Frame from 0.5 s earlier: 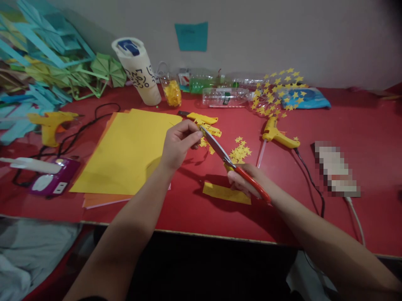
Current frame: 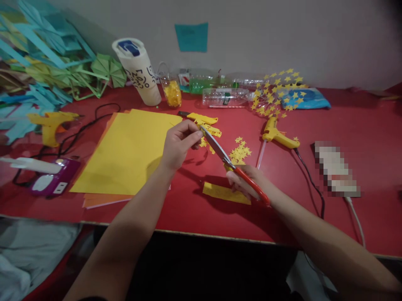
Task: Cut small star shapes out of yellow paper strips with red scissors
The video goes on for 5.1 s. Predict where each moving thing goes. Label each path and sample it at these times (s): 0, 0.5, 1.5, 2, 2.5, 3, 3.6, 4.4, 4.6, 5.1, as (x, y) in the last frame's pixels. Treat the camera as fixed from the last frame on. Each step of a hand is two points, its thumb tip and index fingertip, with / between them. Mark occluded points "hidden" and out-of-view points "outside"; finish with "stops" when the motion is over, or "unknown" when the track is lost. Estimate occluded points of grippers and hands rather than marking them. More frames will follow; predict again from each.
red-handled scissors: (232, 166) (233, 163) (272, 134) (278, 133) (269, 135) (264, 136) (255, 139) (256, 141) (257, 139) (247, 148)
yellow paper strip with star cutouts: (205, 142) (206, 144) (186, 154) hidden hidden hidden hidden hidden hidden hidden
yellow paper strip: (227, 193) (227, 193) (227, 193) (227, 193) (227, 193) (232, 194) (228, 177) (228, 164) (233, 156) (211, 142)
left hand: (203, 133)/(198, 137) (200, 130)/(196, 134) (229, 157)/(227, 161) (209, 148)/(207, 140) (189, 125)/(193, 125) (224, 192)/(222, 181) (225, 176)/(222, 177) (239, 166)/(238, 168) (237, 158)/(234, 164) (218, 137)/(216, 141)
right hand: (220, 175)/(233, 183) (219, 172)/(234, 181) (258, 132)/(255, 149) (262, 129)/(259, 149) (254, 133)/(254, 150) (247, 135)/(252, 149) (242, 140)/(248, 157) (236, 152)/(249, 162) (237, 150)/(248, 157) (232, 154)/(246, 165)

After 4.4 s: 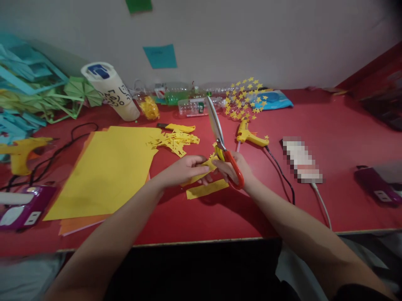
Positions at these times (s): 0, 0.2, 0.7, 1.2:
red-handled scissors: (223, 146) (224, 144) (216, 153) (211, 164)
yellow paper strip: (202, 171) (206, 162) (184, 152) (175, 152)
left hand: (212, 171)/(213, 172) (211, 163)/(209, 170) (190, 147)/(189, 150) (178, 141)/(178, 146)
right hand: (207, 159)/(221, 166) (208, 157)/(220, 161) (202, 161)/(219, 168) (196, 173)/(219, 177)

